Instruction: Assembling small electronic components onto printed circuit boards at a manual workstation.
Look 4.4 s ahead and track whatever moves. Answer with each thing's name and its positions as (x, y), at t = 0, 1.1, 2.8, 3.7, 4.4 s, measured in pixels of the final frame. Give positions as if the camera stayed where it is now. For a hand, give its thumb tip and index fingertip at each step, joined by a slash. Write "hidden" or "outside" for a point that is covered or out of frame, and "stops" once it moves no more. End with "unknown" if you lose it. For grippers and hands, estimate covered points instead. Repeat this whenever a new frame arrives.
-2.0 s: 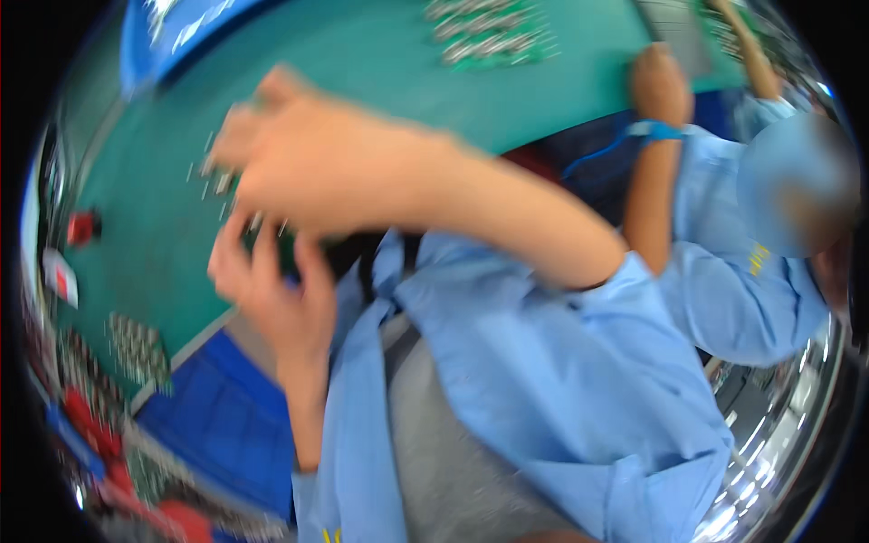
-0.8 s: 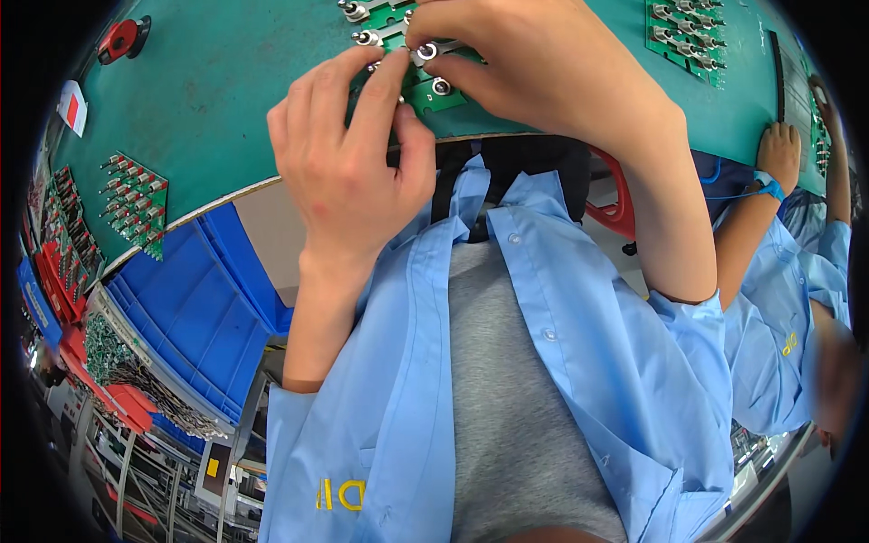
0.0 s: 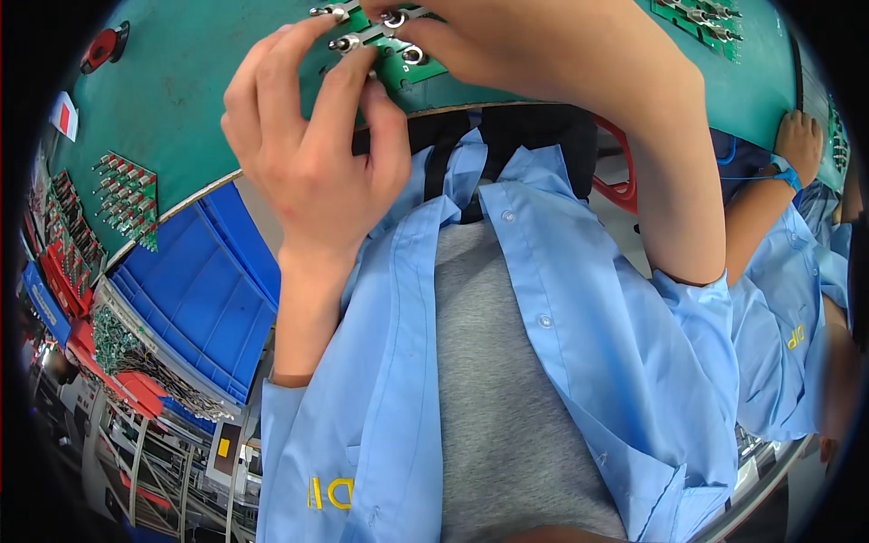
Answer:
three-ring metal link plate: (369, 33) (362, 37) (416, 23) stops
left hand: (358, 86)/(378, 50) (367, 80)/(381, 50) (391, 112)/(386, 82) (303, 84)/(309, 78) (313, 89)/(314, 84)
right hand: (417, 47)/(424, 47) (406, 40)/(417, 37) outside unknown

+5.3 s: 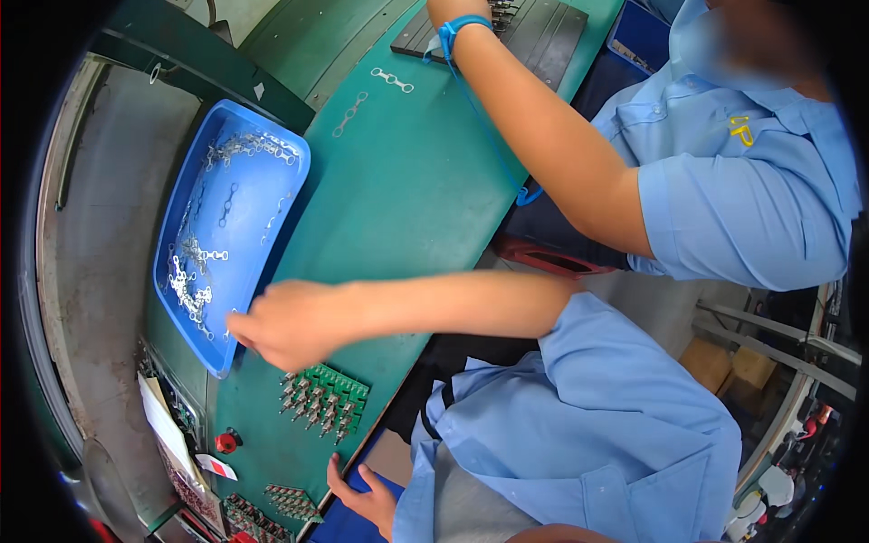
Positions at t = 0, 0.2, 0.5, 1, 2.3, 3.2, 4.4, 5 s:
three-ring metal link plate: (234, 323) hidden hidden hidden (391, 406) (359, 361) (369, 356) (348, 355)
left hand: (358, 470)/(324, 459) (367, 466)/(331, 453) (364, 457)/(324, 447) (359, 449)/(319, 440) (391, 419)/(375, 411) (365, 384)/(351, 375) (373, 392)/(364, 372) (356, 391)/(347, 369)
right hand: (267, 340)/(254, 334) (330, 391)/(315, 385) (337, 404)/(322, 400) (341, 405)/(330, 401) (401, 388)/(387, 391) (360, 356)/(361, 355) (379, 345)/(358, 345) (380, 355)/(374, 350)

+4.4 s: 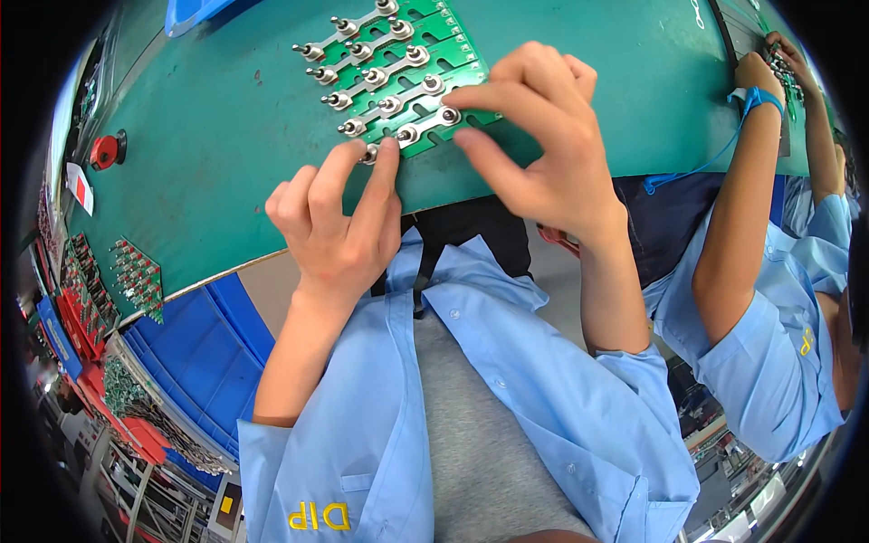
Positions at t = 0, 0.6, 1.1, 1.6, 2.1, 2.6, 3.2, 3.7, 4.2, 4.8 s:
green circuit board panel with toggle switches: (394, 76) (394, 76) (394, 76) (394, 76) (408, 68) (565, 27) (596, 26) (605, 27) (607, 21) (625, 27)
three-ring metal link plate: (391, 105) (391, 105) (391, 105) (391, 105) (420, 95) (579, 46) (597, 40) (602, 40) (602, 39) (608, 48)
three-ring metal link plate: (409, 134) (385, 111) (377, 117) (383, 135) (406, 136) (547, 75) (571, 66) (591, 67) (596, 67) (605, 71)
left hand: (367, 180)/(393, 146) (349, 163)/(375, 125) (358, 170)/(372, 127) (371, 192)/(377, 145) (374, 185)/(361, 131) (521, 90)/(541, 40) (553, 81)/(552, 38) (559, 79)/(560, 39) (558, 80)/(564, 45) (533, 63)/(538, 25)
right hand: (461, 133)/(444, 109) (447, 146)/(443, 133) (453, 124)/(443, 89) (469, 76)/(471, 35) (496, 63)/(503, 29) (611, 55)/(617, 43) (624, 55)/(633, 45) (616, 62)/(617, 45) (621, 60)/(619, 43) (640, 73)/(646, 53)

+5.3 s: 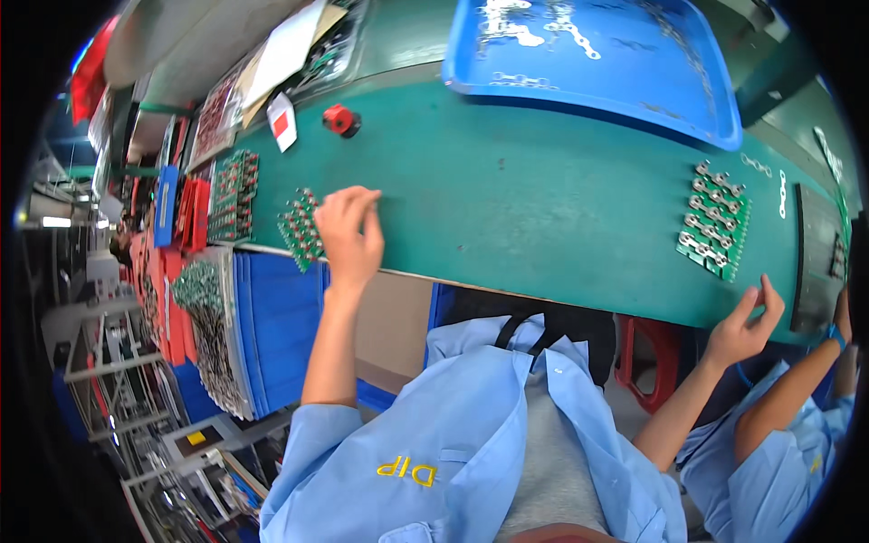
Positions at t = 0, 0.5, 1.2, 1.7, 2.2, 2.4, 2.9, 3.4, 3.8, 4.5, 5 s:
green circuit board panel with toggle switches: (304, 228) (312, 212) (520, 212) (544, 204) (555, 211) stops
three-ring metal link plate: hidden hidden hidden (580, 38) (552, 83) (538, 107) (522, 194) (540, 128) (534, 146) (540, 159) (541, 159)
left hand: (378, 210)/(375, 196) (334, 221)/(308, 219) (471, 234)/(480, 198) (499, 227)/(505, 188) (509, 161)/(521, 126) (503, 131)/(515, 104) (495, 163)/(530, 159) (462, 141)/(462, 105) (514, 153)/(519, 139) (509, 159)/(518, 150) (516, 162)/(525, 149)
right hand: (749, 288)/(757, 276) (685, 280)/(695, 263) (645, 168)/(643, 145) (567, 39)/(561, 28) (619, 147)/(609, 126) (595, 171)/(581, 148) (522, 209)/(508, 189) (587, 134)/(578, 113) (560, 142)/(554, 137) (546, 168)/(545, 168) (544, 163)/(536, 160)

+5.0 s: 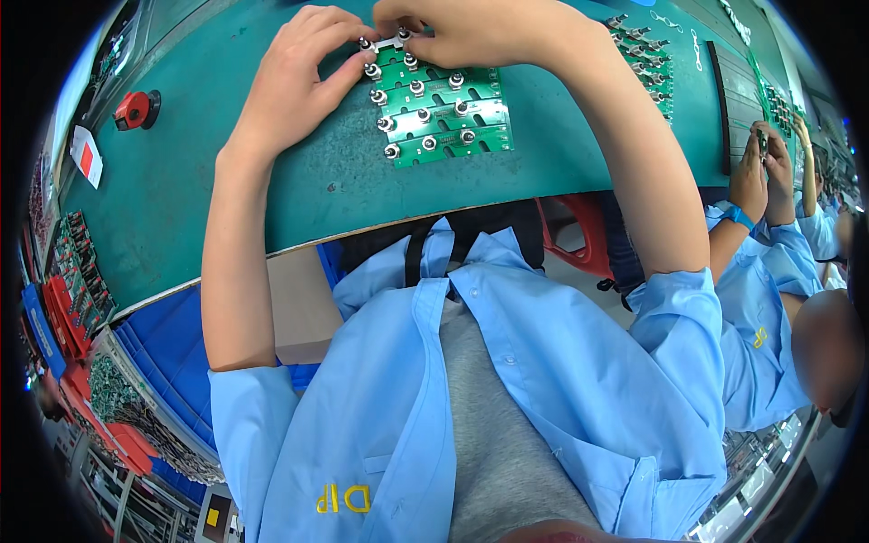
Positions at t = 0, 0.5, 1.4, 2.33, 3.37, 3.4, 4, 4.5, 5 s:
left hand: (364, 55)/(373, 35) (361, 63)/(373, 47) (303, 147)/(304, 137) (378, 81)/(384, 56) (358, 79)/(378, 51) (358, 79)/(379, 50) (348, 92)/(371, 51) (373, 83)/(388, 51) (386, 65)/(396, 55)
right hand: (404, 43)/(391, 44) (417, 58)/(402, 60) (414, 52)/(403, 51) (394, 42)/(397, 42) (396, 42)/(406, 44) (396, 41)/(404, 42) (390, 57)/(391, 54) (424, 39)/(425, 35) outside

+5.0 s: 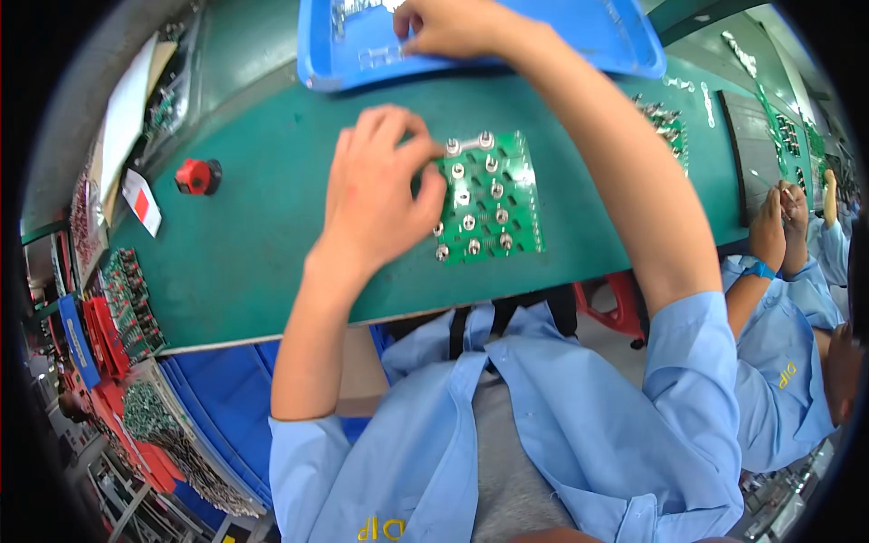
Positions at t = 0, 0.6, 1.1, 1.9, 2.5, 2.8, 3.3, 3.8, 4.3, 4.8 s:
three-ring metal link plate: hidden hidden hidden (429, 186) (437, 163) (439, 160) (436, 157) (435, 162) (428, 169) (426, 164)
left hand: (424, 170)/(433, 159) (406, 153)/(407, 148) (407, 137)/(412, 108) (418, 198)/(431, 177) (407, 177)/(406, 160) (413, 175)/(412, 159) (402, 174)/(401, 155) (417, 209)/(421, 182) (425, 215)/(429, 182) (415, 209)/(420, 175)
right hand: (411, 45)/(407, 44) (422, 20)/(421, 21) (556, 123)/(520, 96) (447, 191)/(456, 188) (461, 172)/(463, 171) (465, 167)/(467, 173) (456, 166)/(456, 169) (459, 157)/(462, 158) (438, 154)/(443, 153) (435, 144)/(439, 141)

